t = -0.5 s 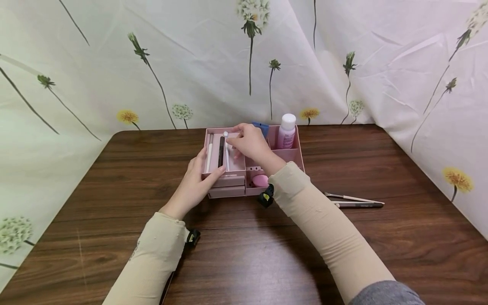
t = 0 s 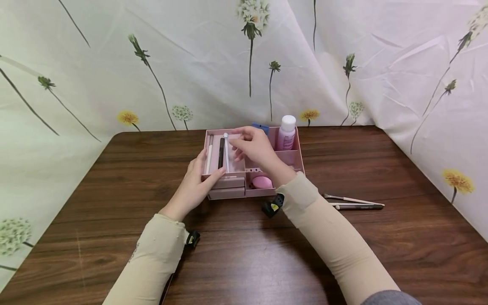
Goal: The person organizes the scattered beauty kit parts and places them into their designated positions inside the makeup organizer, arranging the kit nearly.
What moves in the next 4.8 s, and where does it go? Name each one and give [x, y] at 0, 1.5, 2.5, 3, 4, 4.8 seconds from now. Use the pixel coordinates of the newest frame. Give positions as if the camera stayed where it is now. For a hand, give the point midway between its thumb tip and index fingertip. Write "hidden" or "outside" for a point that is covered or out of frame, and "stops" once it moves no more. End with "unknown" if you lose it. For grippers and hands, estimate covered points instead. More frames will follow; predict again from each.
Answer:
right hand: [220, 137] [261, 153] [286, 157] [296, 168] [312, 181] [313, 183]

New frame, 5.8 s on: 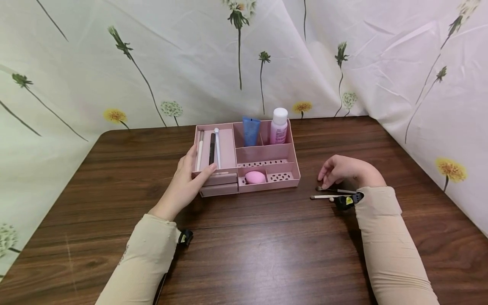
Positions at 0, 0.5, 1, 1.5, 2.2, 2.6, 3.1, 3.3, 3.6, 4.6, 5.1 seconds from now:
beige makeup brush with dark ferrule: [342, 191] [343, 188] [342, 183] [334, 163] [294, 154] [257, 142] [229, 134] [224, 139] [225, 143] [223, 147] [223, 147]
right hand: [310, 185] [314, 188] [311, 176] [309, 143] [273, 124] [231, 113] [214, 109] [210, 113] [208, 119] [216, 127] [231, 135]

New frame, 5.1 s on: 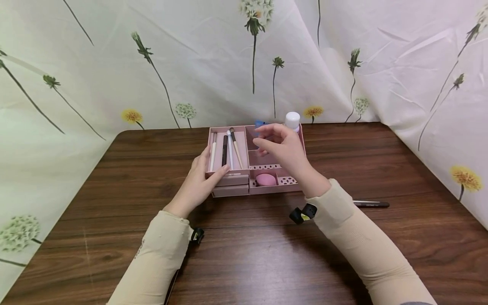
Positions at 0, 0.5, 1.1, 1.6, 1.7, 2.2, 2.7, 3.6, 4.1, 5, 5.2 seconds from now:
white makeup brush with brown tip: [358, 202] [358, 202] [358, 202] [358, 202] [358, 202] [358, 202] [358, 202] [356, 195] [353, 189] [343, 172] [341, 169]
right hand: [246, 137] [267, 150] [290, 162] [299, 163] [301, 163] [318, 174] [333, 185] [345, 200] [340, 194] [327, 177] [324, 174]

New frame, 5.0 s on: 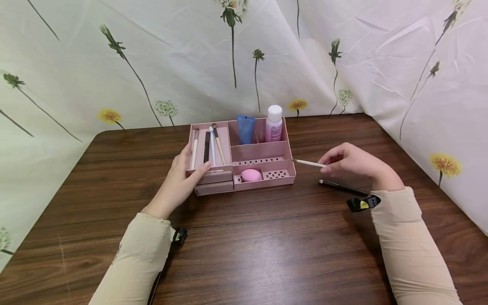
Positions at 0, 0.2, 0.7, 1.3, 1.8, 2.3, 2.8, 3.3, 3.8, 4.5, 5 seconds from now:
white makeup brush with brown tip: [323, 165] [320, 162] [302, 150] [255, 151] [232, 147] [224, 142] [224, 147] stops
right hand: [311, 171] [307, 168] [291, 158] [245, 153] [221, 140] [212, 137] [210, 137] [210, 137] [216, 139] [242, 151] [254, 148]

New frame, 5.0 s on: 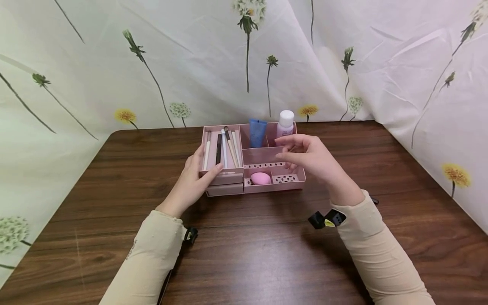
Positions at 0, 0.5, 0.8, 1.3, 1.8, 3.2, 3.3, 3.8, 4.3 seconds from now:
black makeup brush: [374, 201] [374, 201] [374, 201] [374, 201] [374, 201] [349, 190] [349, 189] [347, 185] [338, 178]
right hand: [267, 151] [277, 149] [284, 147] [294, 147] [300, 152] [325, 187] [325, 186] [322, 178] [315, 163]

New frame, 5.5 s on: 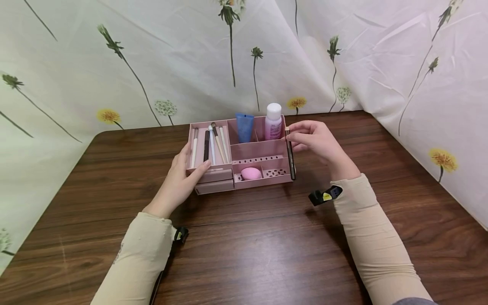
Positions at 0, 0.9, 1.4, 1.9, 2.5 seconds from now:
black makeup brush: [291, 155] [232, 143] [209, 135] [199, 143] [199, 148]
right hand: [278, 134] [222, 121] [200, 114] [187, 123] [196, 124]

